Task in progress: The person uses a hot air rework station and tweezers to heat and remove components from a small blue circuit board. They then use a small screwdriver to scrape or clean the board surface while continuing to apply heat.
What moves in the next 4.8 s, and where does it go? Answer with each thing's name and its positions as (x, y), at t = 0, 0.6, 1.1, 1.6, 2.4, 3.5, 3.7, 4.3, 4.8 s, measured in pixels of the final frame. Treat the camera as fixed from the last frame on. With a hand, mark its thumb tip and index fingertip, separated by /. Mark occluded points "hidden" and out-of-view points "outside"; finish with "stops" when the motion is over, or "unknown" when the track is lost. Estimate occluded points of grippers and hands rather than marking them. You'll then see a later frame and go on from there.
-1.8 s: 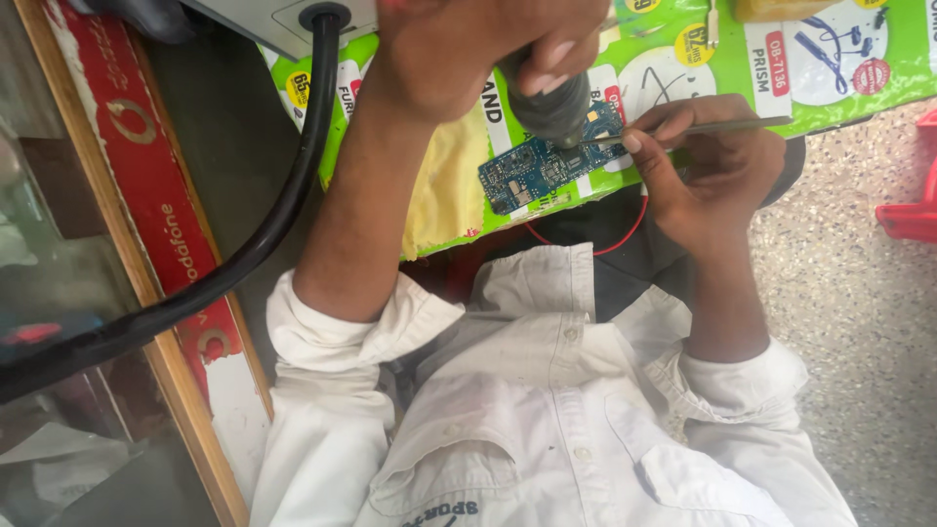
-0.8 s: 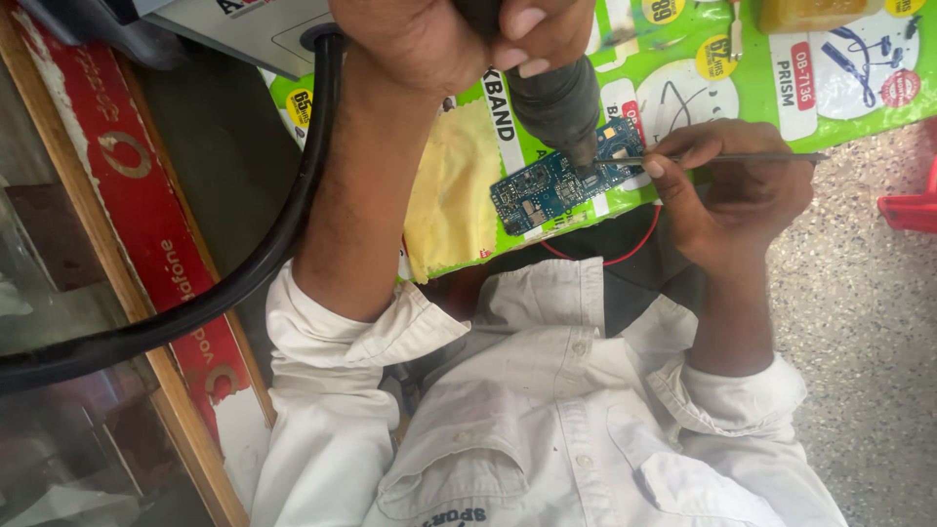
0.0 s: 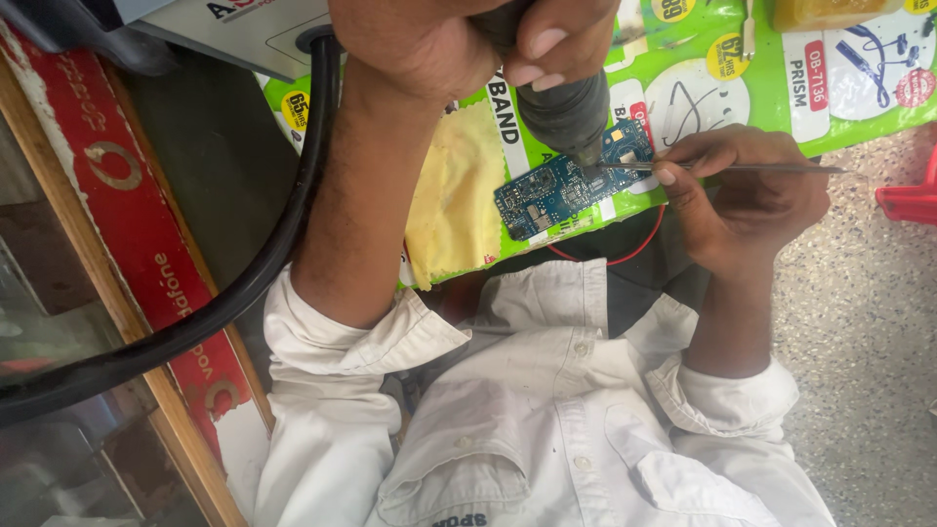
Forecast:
black hot air gun with hose: (553, 81) (591, 127) (567, 71) (553, 41) outside outside outside outside outside
metal tweezers: (723, 167) (735, 195) (732, 162) (730, 147) (724, 128) (728, 123) (727, 124) (725, 121) (723, 115)
left hand: outside/(513, 60) (568, 30)/(547, 99) outside/(517, 54) outside/(495, 23) outside outside outside outside outside
right hand: (666, 163)/(711, 161) (680, 185)/(721, 183) (674, 157)/(721, 152) (670, 140)/(719, 134) (667, 126)/(712, 118) (668, 122)/(707, 122) (668, 122)/(707, 117) (667, 119)/(711, 111) (664, 114)/(706, 107)

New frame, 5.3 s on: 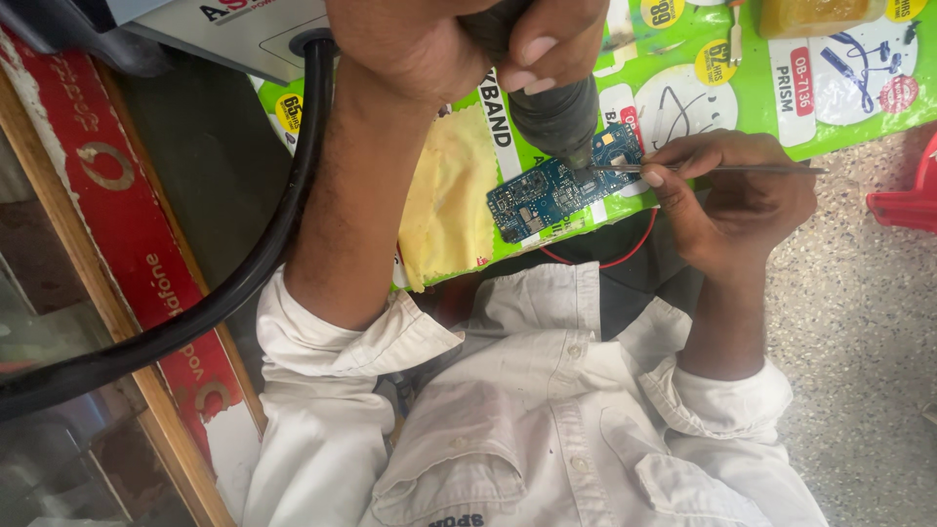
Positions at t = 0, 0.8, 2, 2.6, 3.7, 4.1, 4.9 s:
black hot air gun with hose: (545, 85) (553, 98) (551, 98) (547, 83) (564, 115) (560, 110) (567, 117)
metal tweezers: (709, 168) (711, 169) (712, 176) (713, 166) (729, 184) stops
left hand: outside/(500, 62) outside/(506, 75) outside/(517, 77) outside/(514, 63) (506, 7)/(526, 86) (520, 12)/(519, 85) unknown
right hand: (653, 163)/(688, 168) (656, 165)/(689, 168) (657, 167)/(701, 164) (656, 157)/(699, 156) (676, 173)/(722, 173) stops

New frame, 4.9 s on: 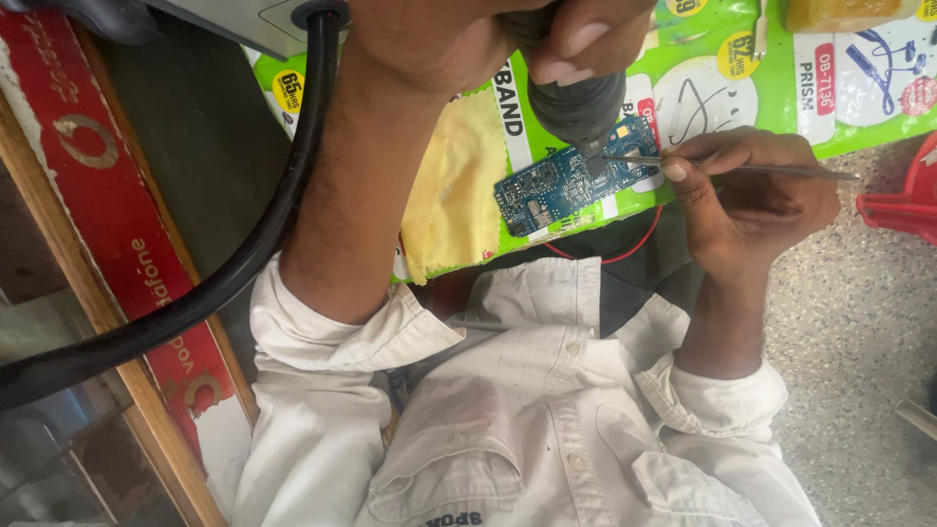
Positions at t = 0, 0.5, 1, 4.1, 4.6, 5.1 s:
black hot air gun with hose: (574, 85) (579, 90) (585, 96) hidden hidden (646, 170)
metal tweezers: (731, 167) (731, 170) (732, 176) (778, 197) (805, 209) (888, 272)
right hand: (675, 153)/(721, 156) (676, 157)/(723, 157) (680, 164)/(723, 164) (714, 189)/(772, 192) (742, 193)/(806, 197) (872, 263)/(889, 269)

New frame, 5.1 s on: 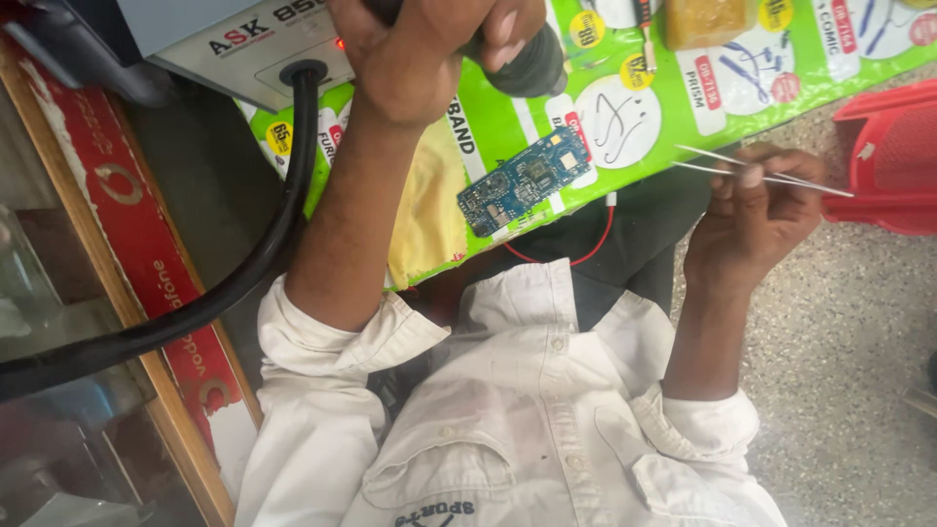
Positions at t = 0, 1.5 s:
black hot air gun with hose: (498, 32) (436, 45)
metal tweezers: (764, 174) (552, 216)
left hand: outside/(493, 23) outside/(440, 41)
right hand: (750, 168)/(766, 173) (538, 190)/(556, 223)

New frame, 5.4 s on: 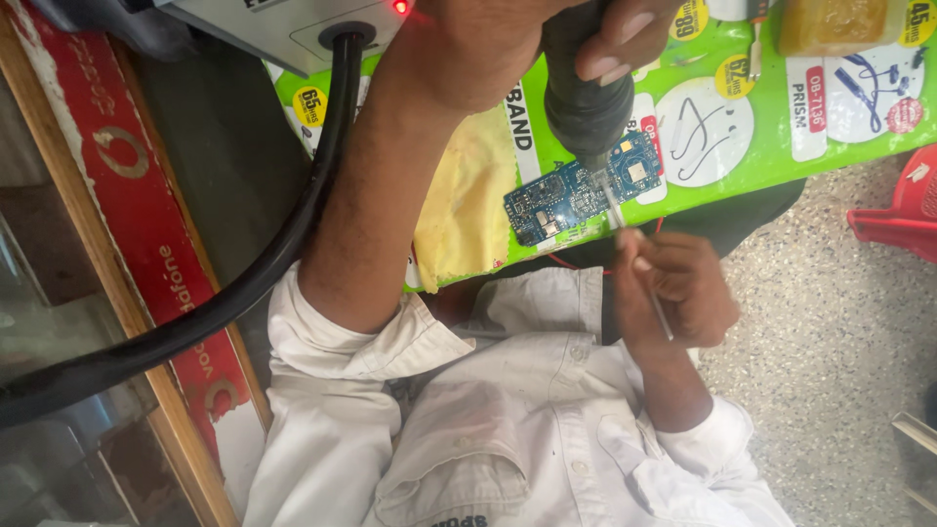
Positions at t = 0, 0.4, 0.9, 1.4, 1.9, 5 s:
black hot air gun with hose: hidden (592, 74) (601, 83) (603, 87) (603, 91) (584, 55)
right hand: (622, 231)/(642, 273) (625, 233)/(645, 275) (622, 229)/(649, 278) (631, 232)/(656, 279) (634, 246)/(659, 288) unknown

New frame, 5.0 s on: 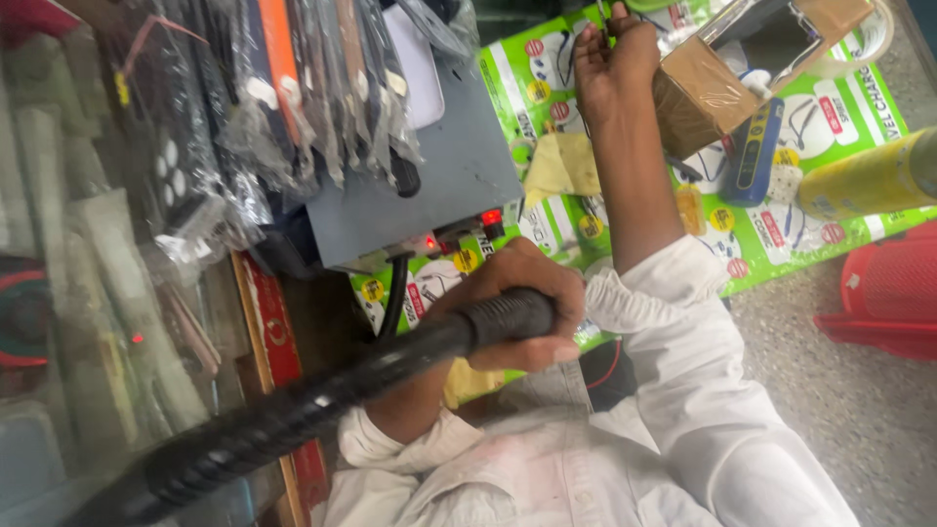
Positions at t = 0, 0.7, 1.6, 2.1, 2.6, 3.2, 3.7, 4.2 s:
black hot air gun with hose: (520, 313) (529, 351) (541, 429) (536, 424) (534, 419) (541, 396) (653, 492) (679, 493)
dark circuit board with silver shields: hidden (675, 273) (661, 341) (653, 332) (650, 329) (666, 326) (806, 400) (743, 480)
left hand: (560, 357)/(547, 341) (562, 398)/(553, 376) (584, 451)/(567, 425) (580, 424)/(565, 396) (576, 408)/(565, 381) (581, 418)/(568, 394) (736, 514)/(691, 475) outside/(713, 517)

